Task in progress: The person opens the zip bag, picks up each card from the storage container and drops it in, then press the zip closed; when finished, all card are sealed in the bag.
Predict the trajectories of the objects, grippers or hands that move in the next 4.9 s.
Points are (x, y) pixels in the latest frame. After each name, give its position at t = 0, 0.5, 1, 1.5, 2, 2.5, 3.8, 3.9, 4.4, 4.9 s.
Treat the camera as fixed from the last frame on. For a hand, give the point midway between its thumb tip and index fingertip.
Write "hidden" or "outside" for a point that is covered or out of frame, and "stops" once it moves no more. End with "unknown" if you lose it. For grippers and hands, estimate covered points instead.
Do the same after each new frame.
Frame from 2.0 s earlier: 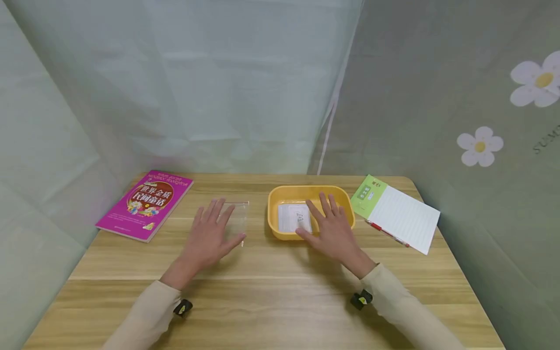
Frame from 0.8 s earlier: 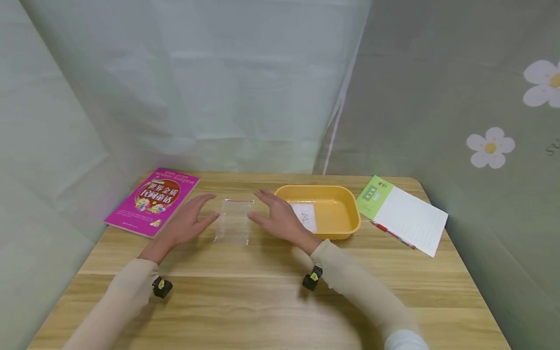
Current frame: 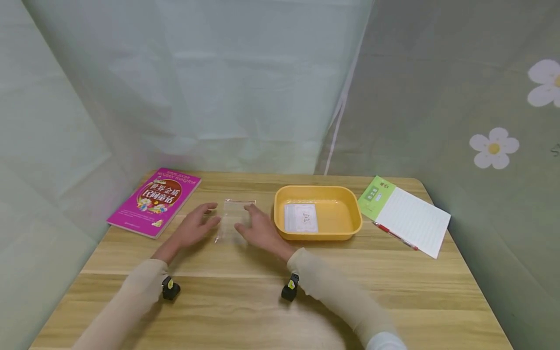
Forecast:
clear plastic zip bag: (234, 222) (234, 222) (235, 221) (235, 221) (236, 222) (234, 227) (243, 218) (247, 219) (276, 224) (292, 233)
left hand: (207, 211) (212, 209) (216, 210) (215, 209) (215, 209) (214, 212) (227, 213) (231, 215) (258, 219) (277, 227)

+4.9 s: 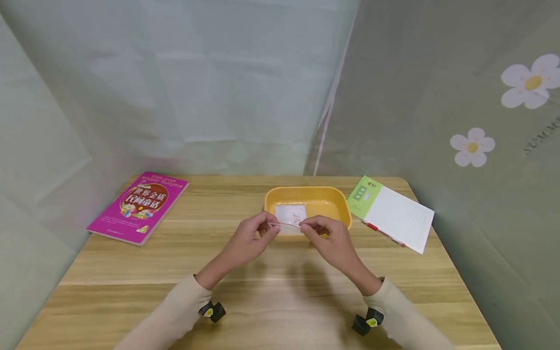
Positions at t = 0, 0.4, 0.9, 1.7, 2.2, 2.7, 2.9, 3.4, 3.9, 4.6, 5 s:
clear plastic zip bag: (288, 233) (290, 239) (291, 247) (295, 246) (296, 246) (295, 248) (295, 249) (296, 252) stops
left hand: (270, 229) (273, 231) (277, 237) (276, 235) (282, 241) (290, 242) (288, 242) (288, 246) stops
right hand: (291, 227) (293, 237) (295, 246) (299, 245) (299, 245) (293, 246) (293, 248) (293, 250) (288, 249) stops

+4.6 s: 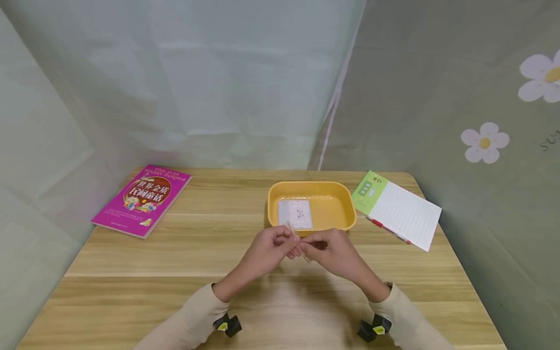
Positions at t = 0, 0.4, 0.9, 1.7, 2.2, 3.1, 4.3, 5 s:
left hand: (290, 243) (288, 246) (280, 245) (282, 228) (283, 245) (284, 245) (282, 239) (280, 234)
right hand: (289, 248) (290, 250) (298, 243) (296, 247) (304, 236) (302, 232) (303, 231) (311, 214)

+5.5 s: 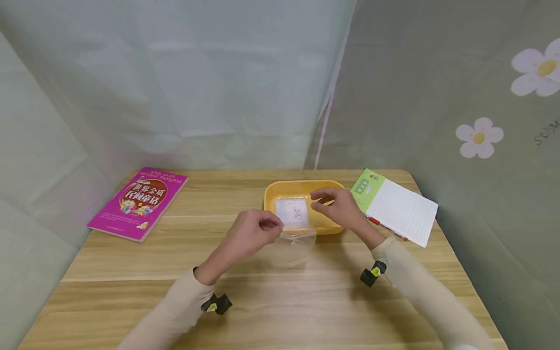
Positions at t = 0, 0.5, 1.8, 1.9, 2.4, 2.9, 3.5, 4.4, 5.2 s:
white printed card: (297, 213) (297, 213) (297, 214) (297, 214) (299, 212) (301, 211) (303, 205) (306, 195) (301, 201)
right hand: (302, 202) (298, 201) (293, 208) (293, 207) (296, 204) (300, 200) (306, 193) (312, 183) (310, 192)

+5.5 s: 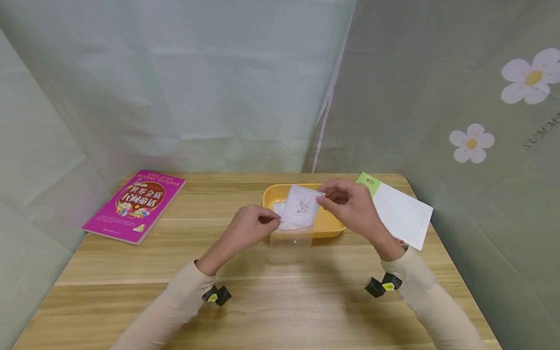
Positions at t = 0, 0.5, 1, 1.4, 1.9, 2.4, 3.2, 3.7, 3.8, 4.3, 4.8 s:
white printed card: (301, 206) (300, 212) (297, 222) (295, 226) (292, 236) (291, 239) stops
right hand: (309, 197) (304, 204) (301, 212) (300, 217) (299, 217) (301, 206) (298, 202) (293, 205) (292, 205) stops

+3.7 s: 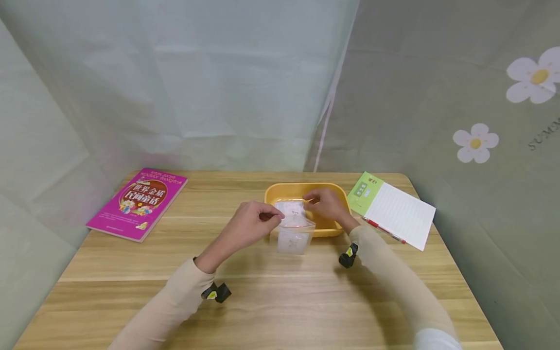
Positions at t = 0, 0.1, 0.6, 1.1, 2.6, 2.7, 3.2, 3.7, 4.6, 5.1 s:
white printed card: (294, 214) (294, 214) (296, 214) (295, 214) (303, 207) (304, 205) (306, 199) (307, 194) (304, 203) (304, 209)
right hand: (295, 204) (294, 204) (291, 205) (291, 208) (304, 195) (305, 193) (309, 188) (311, 183) (313, 192) (310, 198)

